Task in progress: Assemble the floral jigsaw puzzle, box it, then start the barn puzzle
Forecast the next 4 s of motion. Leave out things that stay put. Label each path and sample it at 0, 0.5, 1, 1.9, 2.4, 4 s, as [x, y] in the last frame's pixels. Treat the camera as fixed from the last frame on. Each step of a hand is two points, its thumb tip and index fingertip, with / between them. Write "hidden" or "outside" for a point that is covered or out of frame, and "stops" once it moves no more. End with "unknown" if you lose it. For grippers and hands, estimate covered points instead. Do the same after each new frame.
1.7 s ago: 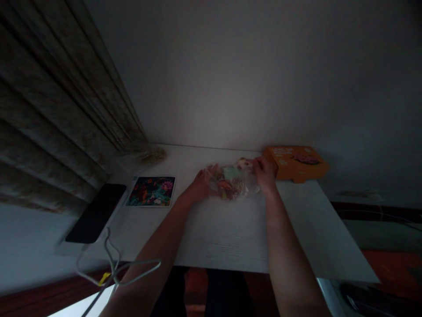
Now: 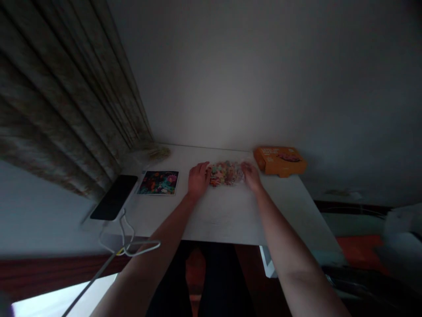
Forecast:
clear plastic bag: [227, 173] [232, 172] [242, 178] [266, 159] [226, 185] [201, 167]
pile of colorful jigsaw pieces: [223, 173] [214, 176] [218, 179] [226, 174] stops
left hand: [208, 171]/[209, 164] [210, 200]/[209, 188] [210, 199]/[209, 186] [207, 204]/[210, 193] [220, 191]/[221, 188] [189, 171]/[188, 167]
right hand: [241, 162]/[240, 165] [245, 165]/[244, 168] [250, 172]/[252, 172] [275, 152]/[270, 153] [240, 187]/[237, 181] [201, 175]/[201, 181]

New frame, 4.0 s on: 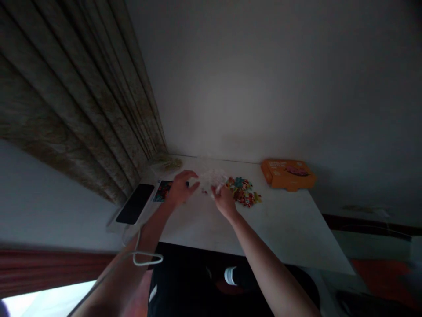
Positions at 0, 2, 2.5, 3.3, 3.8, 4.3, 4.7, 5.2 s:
clear plastic bag: [210, 180] [195, 169] [182, 163] [165, 155] stops
folded puzzle picture leaflet: [166, 191] [166, 191] [166, 191] [166, 191] [169, 191] [172, 191] [201, 193] [232, 200]
left hand: [199, 183]/[198, 179] [179, 165]/[185, 163] unknown
right hand: [210, 186]/[210, 191] [195, 179]/[194, 176] [228, 190]/[229, 184] [237, 197]/[242, 191] [238, 196]/[244, 190] [239, 196]/[244, 190] [236, 198]/[237, 193] [241, 205]/[235, 197]

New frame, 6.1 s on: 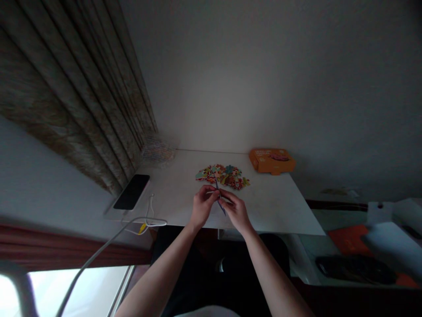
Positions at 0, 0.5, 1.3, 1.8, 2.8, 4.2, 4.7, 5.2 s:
folded puzzle picture leaflet: [219, 193] [215, 190] [218, 187] [221, 187] [225, 188] [218, 182] [205, 186] [185, 189]
left hand: [219, 192]/[214, 192] [215, 183]/[209, 187] [218, 188]/[219, 189] [221, 191]/[223, 192] [196, 173]/[197, 176] [200, 181]/[196, 173] [162, 188]/[158, 182] [98, 251]/[94, 256]
right hand: [219, 201]/[218, 191] [218, 209]/[218, 195] [227, 196]/[225, 189] [231, 191]/[227, 189] [249, 179]/[248, 179] [230, 195]/[230, 187] [217, 201]/[218, 190] [198, 201]/[199, 190]

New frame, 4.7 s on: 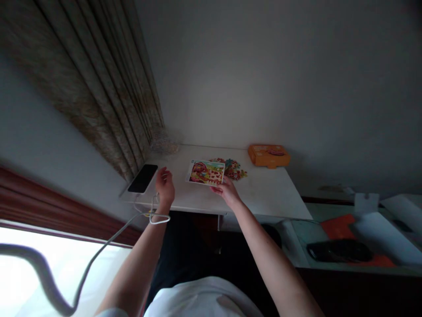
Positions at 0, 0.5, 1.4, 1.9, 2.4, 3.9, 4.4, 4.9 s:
pile of colorful jigsaw pieces: [228, 168] [228, 168] [228, 168] [228, 168] [228, 168] [228, 168] [222, 165] [218, 163]
folded puzzle picture leaflet: [206, 173] [188, 175] [187, 171] [197, 162] [211, 166] [177, 165] stops
left hand: [169, 174]/[166, 170] [117, 223]/[114, 227] [183, 184]/[183, 178] [212, 157]/[215, 153] [250, 138]/[253, 138] [182, 173]/[183, 167] [211, 170]/[207, 163] [212, 175]/[213, 168]
right hand: [216, 186]/[218, 178] [200, 187]/[201, 178] [198, 184]/[200, 176] [210, 176]/[212, 171] [222, 178]/[224, 172] [230, 178]/[232, 175] [228, 177]/[236, 170] [229, 165]/[230, 161]

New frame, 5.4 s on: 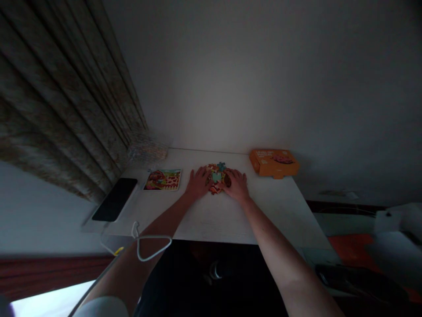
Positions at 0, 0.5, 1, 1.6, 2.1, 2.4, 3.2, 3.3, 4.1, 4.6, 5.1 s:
left hand: [212, 180]/[211, 170] [189, 173]/[185, 165] [192, 181]/[189, 172] [212, 183]/[210, 174] [211, 181]/[210, 174] [209, 178]/[204, 170] [227, 194]/[225, 180] [225, 189]/[223, 177] [219, 197]/[222, 182] [212, 164]/[208, 159] [214, 185]/[214, 176]
right hand: [221, 181]/[224, 172] [222, 179]/[225, 170] [224, 177]/[227, 176] [225, 168]/[229, 165] [225, 162]/[224, 161] [236, 179]/[230, 174] [221, 174]/[220, 166] [226, 173]/[225, 166] [226, 172]/[224, 166] [217, 177]/[222, 167] [223, 165]/[223, 163]

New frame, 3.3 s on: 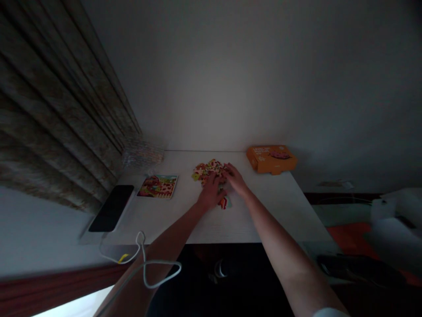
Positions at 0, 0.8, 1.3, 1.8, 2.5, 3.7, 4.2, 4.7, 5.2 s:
pile of colorful jigsaw pieces: [212, 176] [215, 177] [217, 176] [217, 173] [214, 171] [211, 169] [209, 168] [210, 168] [210, 163]
left hand: [225, 189]/[222, 177] [219, 198]/[220, 182] [210, 165]/[205, 159] [212, 186]/[212, 176] [209, 170]/[206, 165] [203, 163]/[203, 160] [200, 181]/[197, 172] [202, 168]/[199, 161] [208, 189]/[211, 184]
right hand: [224, 172]/[223, 166] [224, 172]/[222, 165] [216, 178]/[220, 167] [220, 164]/[220, 162] [216, 176]/[217, 171] [212, 198]/[217, 179] [221, 166]/[223, 160] [213, 176]/[216, 166] [218, 174]/[218, 169]

